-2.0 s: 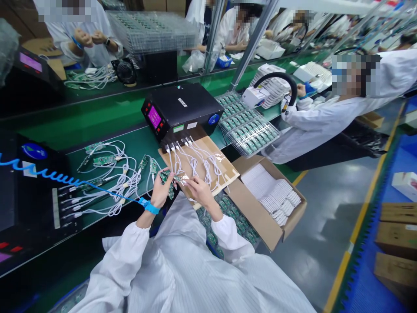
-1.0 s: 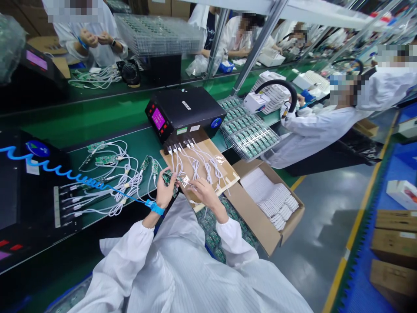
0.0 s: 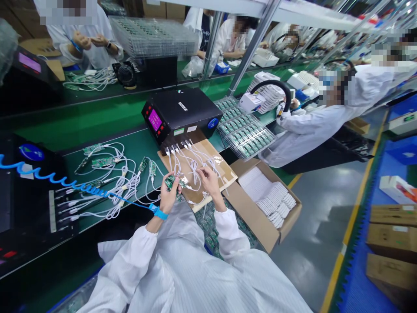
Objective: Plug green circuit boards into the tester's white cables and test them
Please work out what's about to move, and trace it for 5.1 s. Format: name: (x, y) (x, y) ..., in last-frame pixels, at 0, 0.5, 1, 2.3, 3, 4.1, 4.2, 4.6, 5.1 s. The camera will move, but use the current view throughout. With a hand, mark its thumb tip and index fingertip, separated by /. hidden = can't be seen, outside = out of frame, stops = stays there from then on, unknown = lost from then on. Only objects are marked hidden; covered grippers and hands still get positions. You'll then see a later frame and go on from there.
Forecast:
green circuit board: (171, 183) (176, 187) (179, 188) (174, 184) (166, 187) (180, 190) (180, 190) (180, 190) hidden
green circuit board: hidden hidden hidden hidden hidden (168, 242) (167, 244) (178, 200) (185, 190)
green circuit board: hidden hidden hidden hidden hidden (165, 260) (163, 262) (176, 215) (183, 207)
white tester cable: (193, 164) (193, 164) (193, 164) (193, 164) (193, 164) (197, 168) (198, 169) (202, 168) (205, 168)
left hand: (179, 178)/(175, 173) (176, 176)/(180, 173) (179, 177)/(183, 175) (183, 181)/(183, 178) (174, 183)/(172, 180) (171, 231)/(172, 231) (171, 231)/(171, 230) (178, 194)/(175, 189) (185, 186)/(181, 181)
right hand: (197, 169)/(196, 173) (186, 174)/(183, 173) (182, 177)/(181, 179) (186, 181)/(183, 177) (189, 195)/(189, 197) (201, 211)/(196, 204) (201, 210)/(197, 205) (203, 201)/(199, 200) (201, 199)/(197, 200)

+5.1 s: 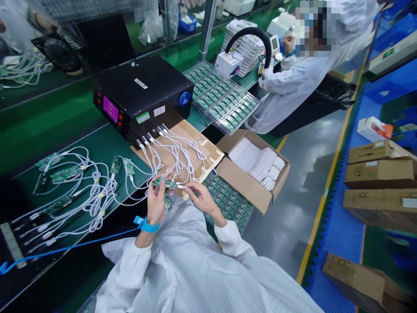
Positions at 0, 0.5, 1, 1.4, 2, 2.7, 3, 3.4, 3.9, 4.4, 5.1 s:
green circuit board: (166, 183) (162, 185) (162, 185) (164, 186) (170, 187) (172, 189) (174, 188) (176, 188) (177, 193) (184, 185) (181, 190)
left hand: (164, 180)/(161, 175) (166, 183)/(158, 175) (168, 184)/(160, 175) (167, 182)/(166, 176) (168, 180)/(173, 177) (172, 181)/(174, 178) (176, 181)/(176, 178) (177, 180)/(177, 178) (175, 180)/(176, 179) (168, 182)/(169, 178) (162, 172)/(169, 174)
right hand: (186, 189)/(183, 190) (185, 187)/(183, 189) (183, 188)/(180, 189) (186, 173)/(181, 171) (174, 181)/(169, 175) (174, 181)/(170, 180) (177, 180)/(174, 178) (184, 182)/(182, 176) (189, 194)/(187, 194) (197, 189)/(194, 189) (190, 186)/(192, 181)

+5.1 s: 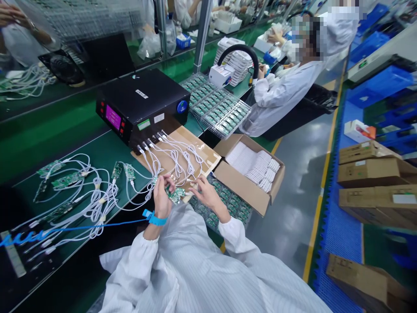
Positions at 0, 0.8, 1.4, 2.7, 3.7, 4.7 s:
green circuit board: (172, 197) (181, 176) (180, 176) (186, 173) (191, 168) (193, 168)
left hand: (163, 175)/(170, 177) (166, 157)/(170, 162) (164, 160)/(167, 165) (180, 164)/(186, 167) (188, 164)/(191, 163) (193, 164)/(192, 163)
right hand: (190, 189)/(191, 184) (194, 184)/(188, 180) (192, 184)/(187, 180) (213, 170)/(214, 168) (193, 162)/(190, 162) (194, 164)/(191, 164)

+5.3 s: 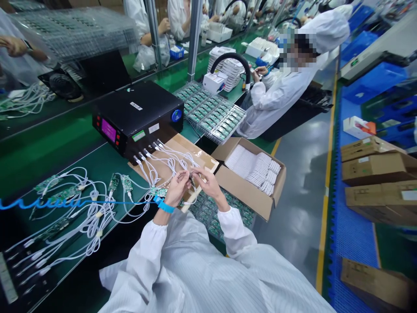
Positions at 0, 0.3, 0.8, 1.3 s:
left hand: (191, 173)/(189, 173) (188, 169)/(187, 173) (180, 169)/(176, 167) (134, 148)/(121, 137)
right hand: (194, 175)/(190, 171) (196, 187)/(195, 184) (201, 186)/(199, 184) (202, 184)/(200, 181)

